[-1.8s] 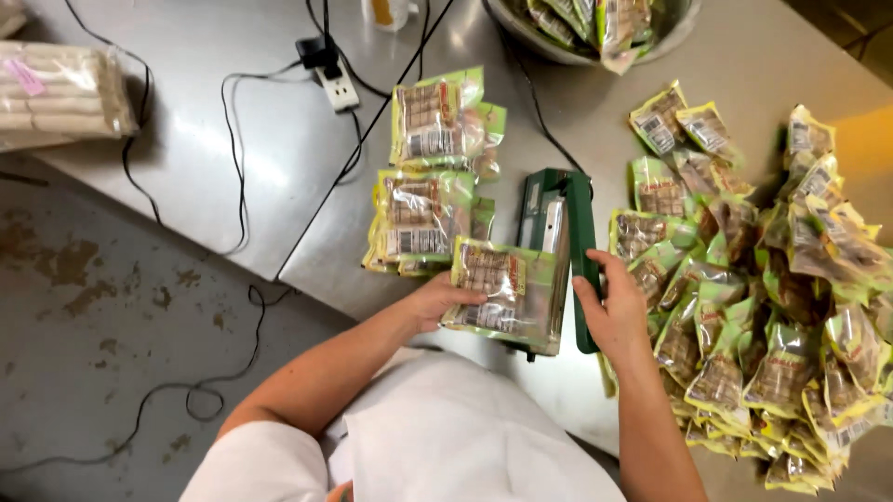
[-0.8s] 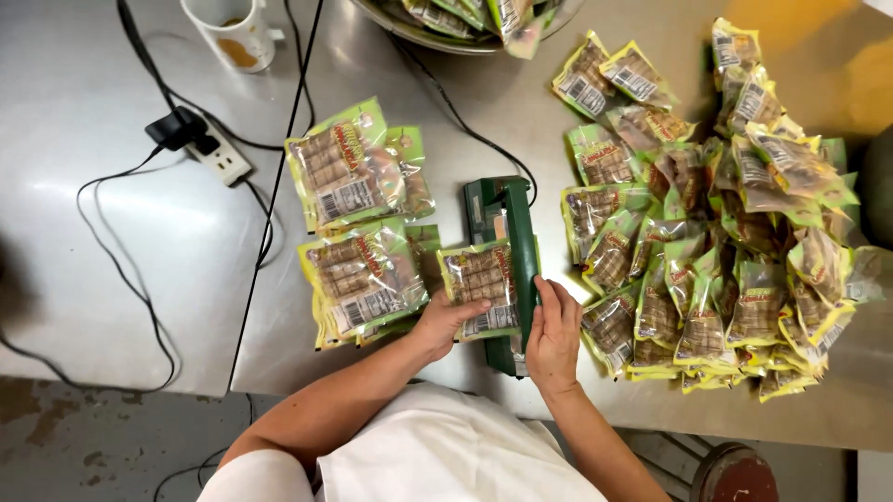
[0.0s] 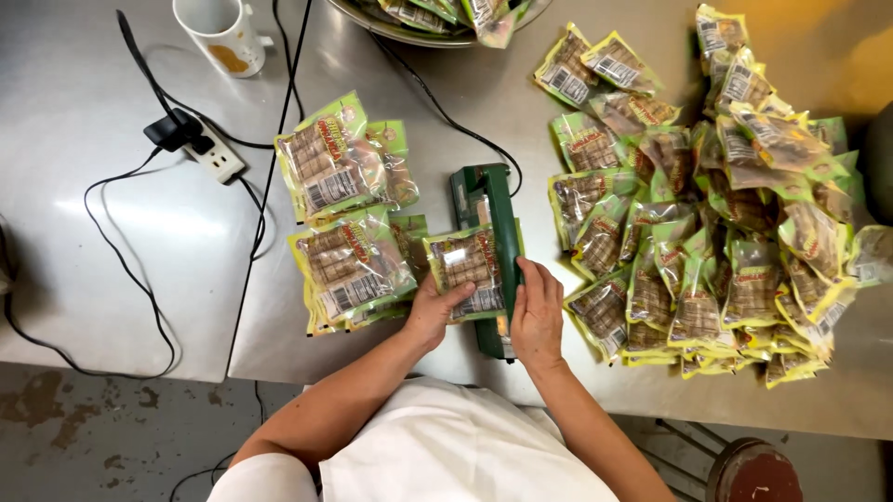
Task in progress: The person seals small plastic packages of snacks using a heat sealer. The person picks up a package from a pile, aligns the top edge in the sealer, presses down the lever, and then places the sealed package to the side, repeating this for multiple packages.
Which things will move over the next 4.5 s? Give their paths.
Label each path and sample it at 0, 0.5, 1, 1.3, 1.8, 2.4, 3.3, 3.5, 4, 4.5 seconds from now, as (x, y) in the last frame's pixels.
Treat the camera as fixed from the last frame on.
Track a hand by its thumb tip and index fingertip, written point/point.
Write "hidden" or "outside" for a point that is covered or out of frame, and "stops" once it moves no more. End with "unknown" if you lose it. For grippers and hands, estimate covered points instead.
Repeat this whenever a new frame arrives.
green and yellow snack packet: (469, 273) (472, 314) (368, 251) (363, 255) (363, 255) (363, 255) (363, 255) (363, 255) (363, 255) hidden
green and yellow snack packet: hidden hidden (693, 248) (535, 278) (483, 313) (473, 280) (469, 279) (470, 280) (467, 302) (366, 245)
left hand: (474, 284)/(461, 266) (475, 330)/(454, 305) (385, 282)/(331, 234) (462, 302)/(473, 291) (471, 323)/(468, 304) (468, 284)/(467, 265) (489, 276)/(444, 262) (485, 280)/(449, 263) (472, 315)/(460, 293) (378, 277)/(300, 222)
right hand: (525, 288)/(520, 257) (623, 251)/(630, 239) (712, 251)/(718, 244) (643, 289)/(631, 299) (535, 297)/(536, 268) (526, 304)/(521, 277) (526, 297)/(520, 269) (526, 297)/(521, 268) (558, 284)/(568, 256) (637, 264)/(646, 264)

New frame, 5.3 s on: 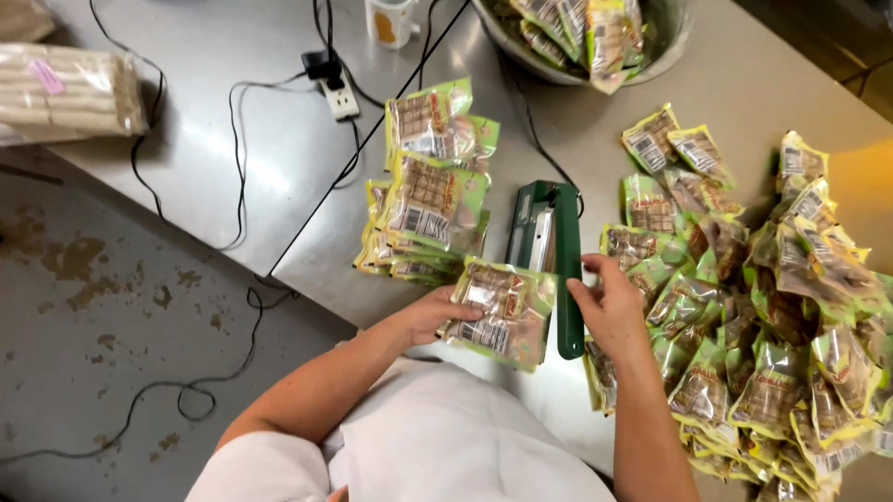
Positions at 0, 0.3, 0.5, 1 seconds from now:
green heat sealer: (547, 265) (545, 274) (538, 276) (530, 278)
green and yellow snack packet: (502, 312) (517, 278) (510, 276) (507, 271)
left hand: (482, 315)/(487, 304) (512, 289)/(510, 277) (510, 287)/(507, 277) (510, 283)/(504, 275)

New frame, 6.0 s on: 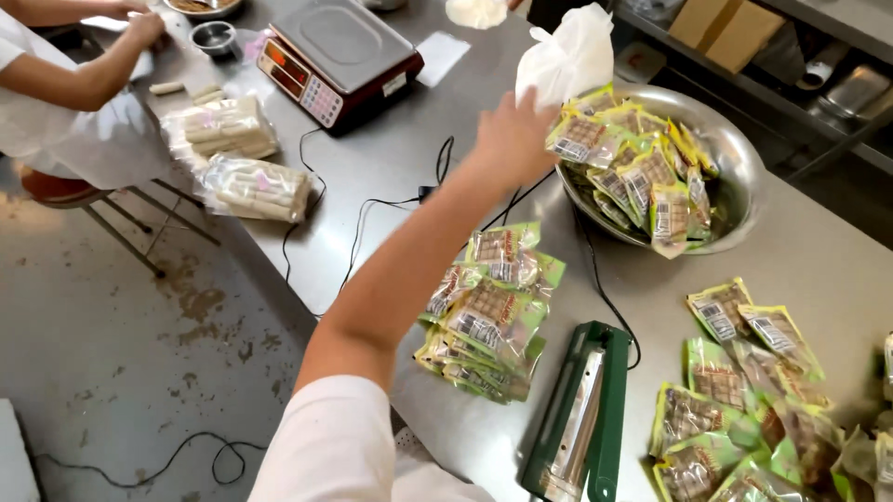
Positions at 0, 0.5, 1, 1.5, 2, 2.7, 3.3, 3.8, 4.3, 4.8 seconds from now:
green and yellow snack packet: hidden (701, 402) (532, 444) (553, 415) (551, 411) (549, 419) (553, 412) (530, 455) (497, 468) (489, 439)
left hand: (558, 161)/(557, 106) (573, 399)/(602, 436) (502, 448)/(515, 430) (545, 429)/(547, 413) (540, 426)/(548, 414) (540, 429)/(545, 416) (556, 420)/(552, 409) (513, 463)/(516, 440) (479, 476)/(476, 440) (489, 422)/(481, 427)

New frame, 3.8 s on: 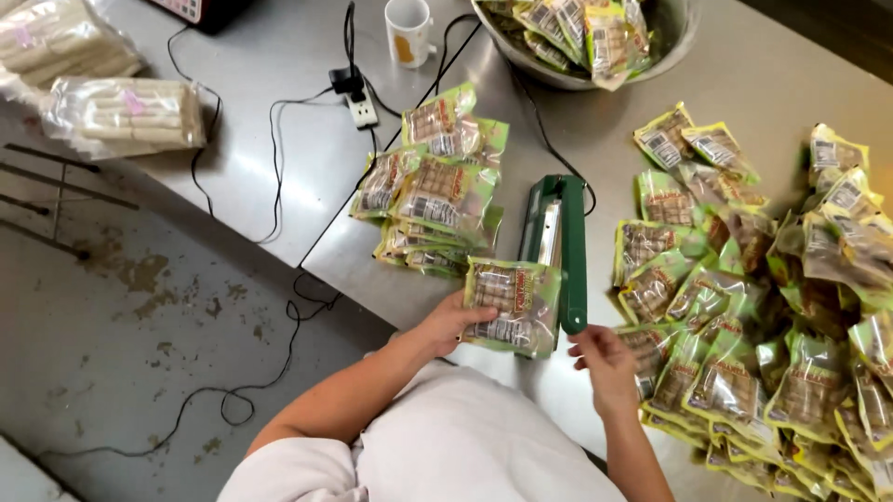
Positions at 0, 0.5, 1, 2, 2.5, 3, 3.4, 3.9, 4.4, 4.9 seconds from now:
green and yellow snack packet: (511, 305) (482, 323) (470, 302) (460, 205) (445, 199) (503, 214) outside outside outside outside
thick stack of snack packets: (433, 224) (433, 224) (433, 224) (429, 209) (436, 219) (502, 237) outside outside outside outside
small stack of snack packets: (452, 127) (452, 127) (452, 127) (452, 127) (452, 127) (452, 127) (452, 127) (452, 127) (445, 125) (469, 70)
left hand: (496, 314)/(495, 296) (467, 331)/(458, 304) (466, 285)/(460, 292) (392, 178)/(386, 149) (414, 166)/(401, 157) (433, 134)/(447, 136) outside outside (412, 121)/(396, 101) (439, 54)/(432, 43)
right hand: (581, 338)/(578, 331) (483, 334)/(503, 347) (477, 297)/(472, 313) (510, 210)/(504, 221) (457, 220)/(461, 222) (513, 316)/(531, 278) outside (607, 0)/outside (502, 142)/(510, 162) (503, 131)/(516, 129)

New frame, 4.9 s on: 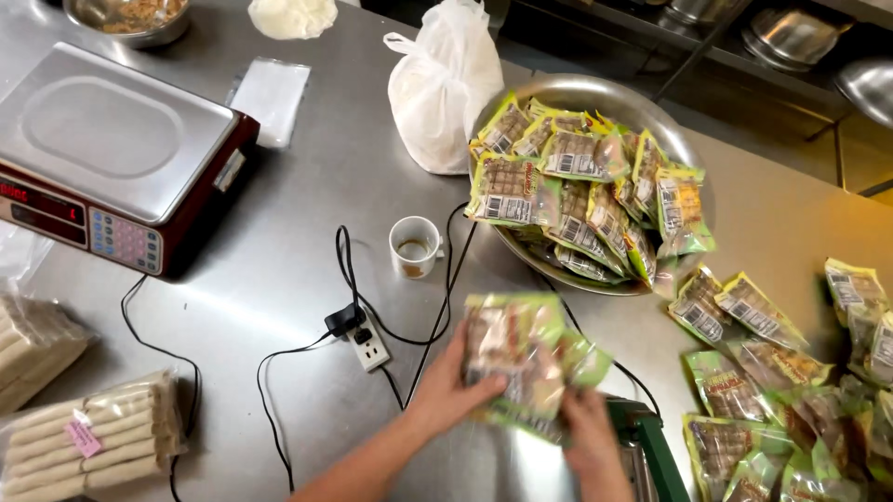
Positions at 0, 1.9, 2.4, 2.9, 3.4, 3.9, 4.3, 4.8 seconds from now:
green heat sealer: (645, 457) (645, 457) outside outside outside outside outside outside
small stack of snack packets: (527, 360) hidden hidden (789, 248) hidden hidden hidden hidden
green and yellow snack packet: hidden hidden (804, 493) (823, 399) outside outside outside outside
left hand: (505, 380)/(468, 314) outside outside outside outside outside outside outside
right hand: (560, 386)/(566, 366) outside (815, 496)/(818, 485) (843, 406)/(846, 403) outside outside outside outside

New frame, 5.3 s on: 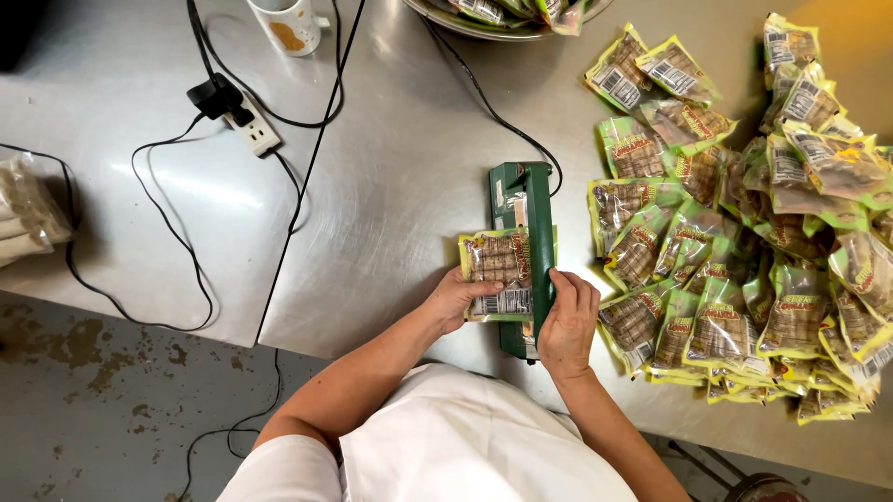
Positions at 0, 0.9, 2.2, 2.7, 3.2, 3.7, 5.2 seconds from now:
green heat sealer: (525, 259) (541, 292) (541, 292) (534, 280) (525, 267) (524, 264) (519, 256)
green and yellow snack packet: (500, 275) (438, 265) (370, 235) stops
green and yellow snack packet: hidden hidden (585, 342) (505, 301) (498, 283) (497, 282) (347, 251)
left hand: (505, 289)/(496, 272) (441, 283)/(421, 264) (556, 388)/(552, 326) (499, 323)/(496, 302) (497, 307)/(495, 284) (499, 298)/(494, 282) (381, 269)/(323, 236)
right hand: (565, 297)/(550, 271) (632, 233)/(629, 226) (647, 268)/(648, 264) (578, 284)/(574, 265) (562, 299)/(556, 274) (558, 297)/(551, 275) (643, 231)/(639, 229)

